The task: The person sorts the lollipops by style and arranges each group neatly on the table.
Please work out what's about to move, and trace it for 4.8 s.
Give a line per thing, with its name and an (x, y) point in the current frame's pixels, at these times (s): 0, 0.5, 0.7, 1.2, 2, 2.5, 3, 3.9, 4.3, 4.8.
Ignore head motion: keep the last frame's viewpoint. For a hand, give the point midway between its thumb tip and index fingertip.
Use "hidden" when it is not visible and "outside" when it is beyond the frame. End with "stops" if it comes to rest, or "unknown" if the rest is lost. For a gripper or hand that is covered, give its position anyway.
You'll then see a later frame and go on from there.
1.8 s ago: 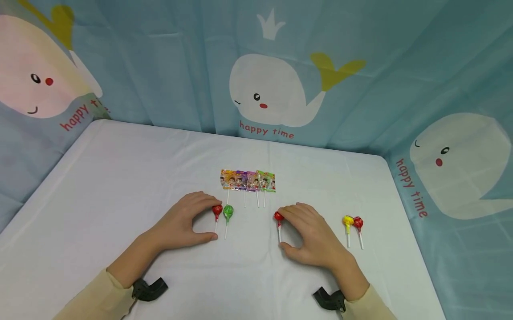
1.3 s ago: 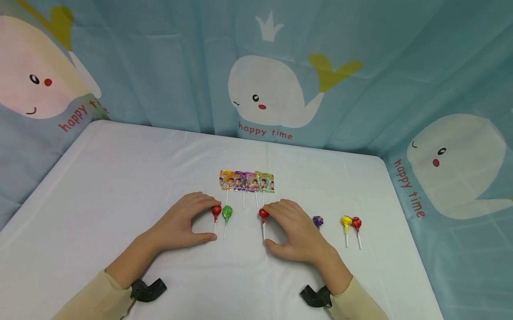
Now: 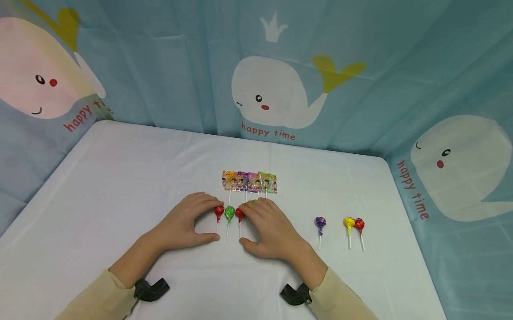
right hand: (233, 225) (233, 224) (234, 225) (237, 226) (263, 226) (286, 226) (304, 227) (314, 235) stops

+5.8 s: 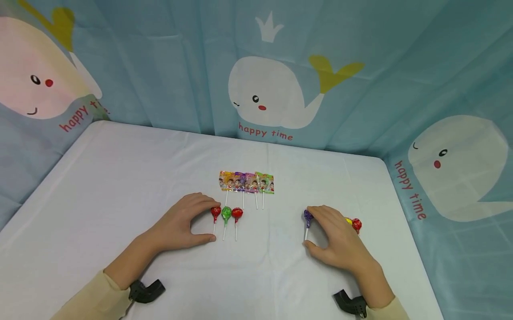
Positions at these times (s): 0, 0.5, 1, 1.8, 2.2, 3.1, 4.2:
purple round lollipop: (308, 221) (297, 215) (279, 213) (252, 217) (249, 219) stops
right hand: (303, 227) (291, 221) (273, 219) (246, 223) (242, 224) (241, 224) (256, 227)

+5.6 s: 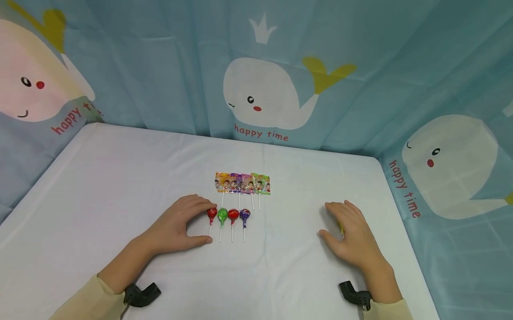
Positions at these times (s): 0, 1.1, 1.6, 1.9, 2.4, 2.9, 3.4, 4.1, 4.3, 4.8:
yellow round lollipop: (341, 228) (342, 228) (342, 227) (342, 226) (340, 221) (329, 216) (313, 214) (289, 215) (281, 216) (263, 220)
right hand: (320, 220) (335, 232) (336, 233) (336, 232) (334, 228) (323, 223) (307, 222) (283, 222) (275, 224) (257, 228)

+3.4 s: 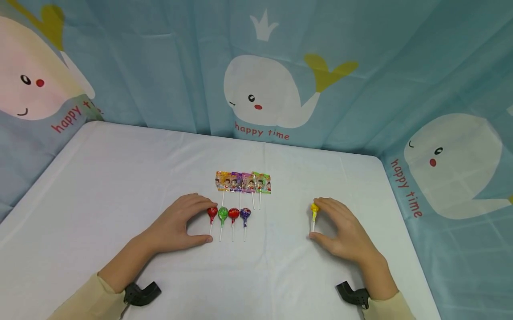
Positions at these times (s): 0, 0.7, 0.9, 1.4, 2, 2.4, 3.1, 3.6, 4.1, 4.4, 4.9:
yellow round lollipop: (314, 213) (289, 214) (282, 215) (264, 219) (256, 220) stops
right hand: (308, 221) (283, 221) (275, 223) (257, 227) (248, 227) (247, 228) (248, 228) (257, 226) (271, 224) (285, 224) (307, 223)

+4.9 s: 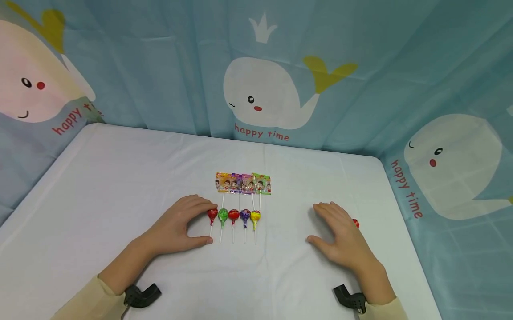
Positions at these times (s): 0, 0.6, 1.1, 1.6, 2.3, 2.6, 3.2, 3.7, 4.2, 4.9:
red round lollipop: (356, 223) (356, 223) (356, 223) (353, 231) (352, 232) (350, 230) (335, 223) (317, 214) (299, 213) (273, 218)
right hand: (308, 224) (329, 223) (343, 223) (347, 233) (346, 237) (344, 235) (329, 228) (312, 221) (293, 219) (268, 224)

